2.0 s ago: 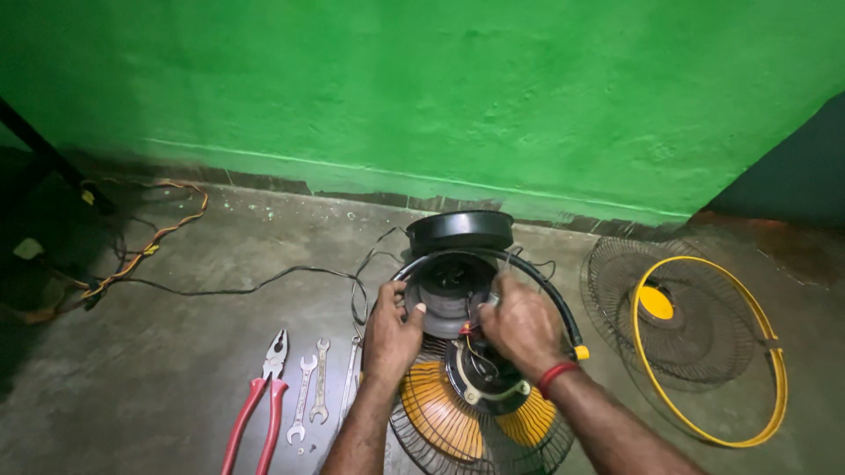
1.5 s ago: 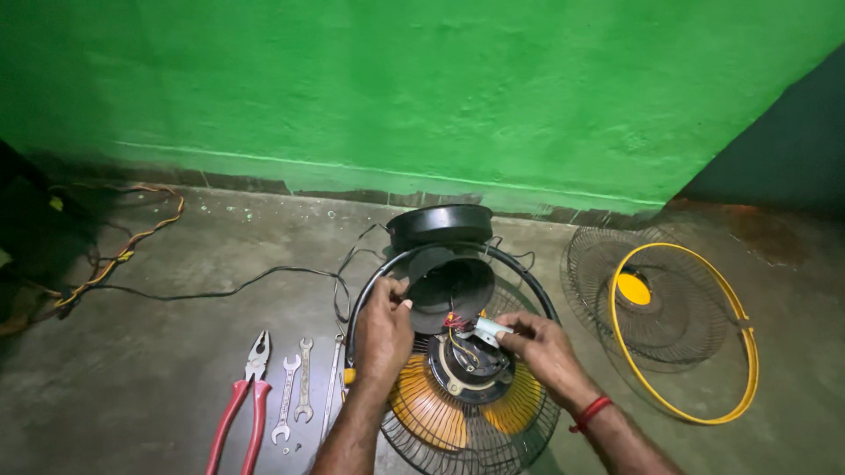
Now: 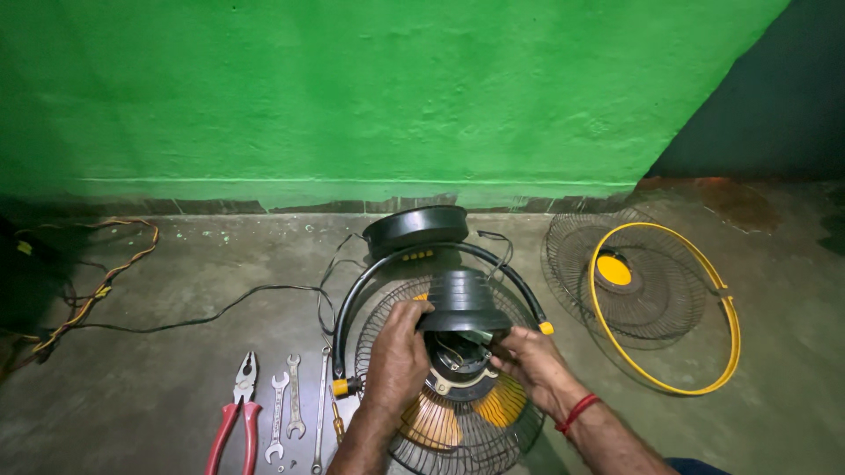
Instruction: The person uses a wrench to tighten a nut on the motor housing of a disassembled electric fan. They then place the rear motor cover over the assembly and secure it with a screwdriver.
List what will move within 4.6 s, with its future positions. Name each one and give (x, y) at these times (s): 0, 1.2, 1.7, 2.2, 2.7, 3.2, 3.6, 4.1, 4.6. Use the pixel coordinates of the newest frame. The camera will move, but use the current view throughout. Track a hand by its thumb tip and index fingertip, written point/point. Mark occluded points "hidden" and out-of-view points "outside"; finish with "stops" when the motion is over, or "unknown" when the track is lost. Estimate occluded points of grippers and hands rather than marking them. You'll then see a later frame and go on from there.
black rear motor cover: (461, 303) (464, 341) stops
left hand: (419, 336)/(432, 309) (468, 388)/(431, 310) (473, 375)/(434, 312) (475, 372)/(431, 306) (475, 374)/(434, 307) (471, 377)/(435, 310) (469, 378)/(437, 311) (482, 369)/(443, 306) (475, 373)/(439, 309)
right hand: (502, 340)/(493, 334) (490, 371)/(494, 321) (486, 377)/(498, 326) (475, 370)/(496, 316) (474, 375)/(495, 322) (473, 385)/(492, 320) (473, 386)/(495, 323) (477, 387)/(494, 323) (478, 360)/(491, 309)

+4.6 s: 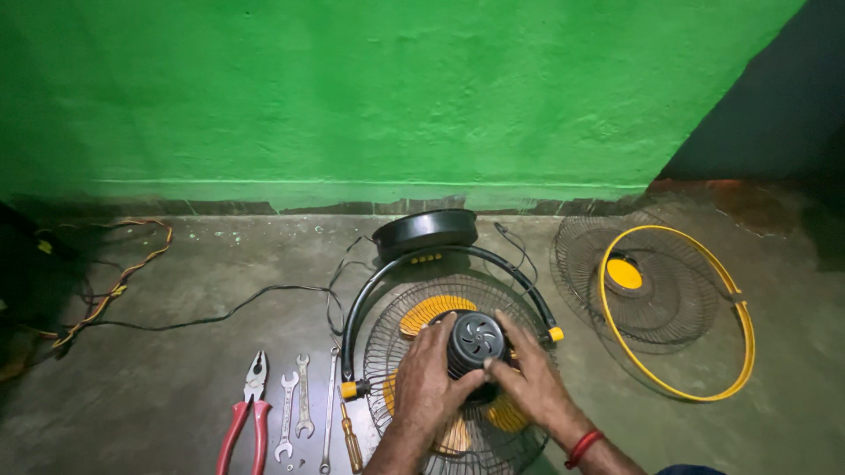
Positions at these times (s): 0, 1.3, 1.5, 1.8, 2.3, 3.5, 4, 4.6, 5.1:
yellow-handled screwdriver: (349, 431) (349, 431) (349, 431) (349, 431) (349, 431) hidden (389, 347) (442, 321) (447, 320)
small metal screw: (302, 462) (302, 462) (302, 462) hidden hidden (490, 368) (496, 339) (479, 332) (476, 330)
left hand: (484, 378)/(447, 312) (303, 392)/(307, 386) (297, 394)/(289, 393) (300, 390)/(291, 387) (311, 377)/(304, 370) (353, 405)/(355, 404) (392, 361)/(385, 349) (445, 337)/(442, 332) (451, 336)/(445, 331)
right hand: (487, 364)/(500, 312) (351, 414)/(352, 405) (325, 457)/(328, 453) (297, 474)/(293, 471) outside/(294, 471) (498, 379)/(493, 371) (505, 345)/(501, 343) (487, 336)/(487, 328) (486, 338)/(483, 329)

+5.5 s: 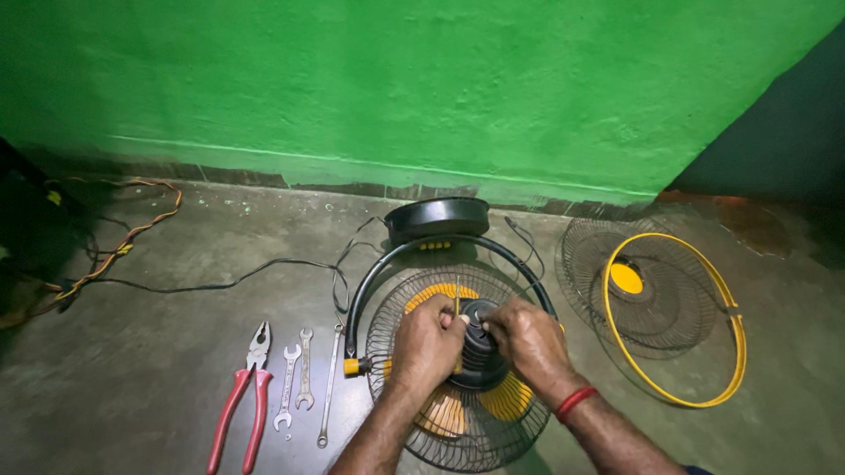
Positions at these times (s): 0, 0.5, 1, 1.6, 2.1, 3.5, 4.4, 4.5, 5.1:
yellow-handled screwdriver: (457, 305) (496, 328) (533, 316) (523, 314) (521, 311) (515, 308) (511, 305) (511, 308) (510, 313)
left hand: (461, 324)/(456, 324) (491, 325)/(487, 324) (493, 351)/(473, 303) (493, 351)/(484, 316) (493, 353)/(483, 320) (491, 352)/(482, 319) (492, 351)/(481, 319) (491, 350)/(482, 318) (495, 357)/(481, 320)
right hand: (492, 330)/(488, 319) (513, 343)/(502, 330) (556, 321)/(546, 305) (541, 319)/(532, 306) (540, 315)/(531, 305) (523, 315)/(517, 290) (518, 308)/(516, 299) (520, 310)/(518, 300) (517, 319)/(516, 309)

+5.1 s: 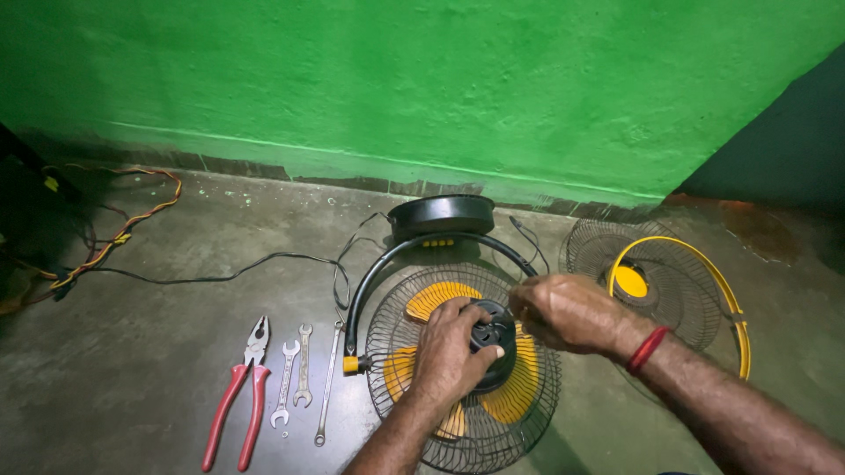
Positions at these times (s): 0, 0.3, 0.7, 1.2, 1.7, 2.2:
left hand: (497, 359)/(484, 321) (498, 357)/(486, 321) (497, 355)/(486, 319) (505, 368)/(474, 296) stops

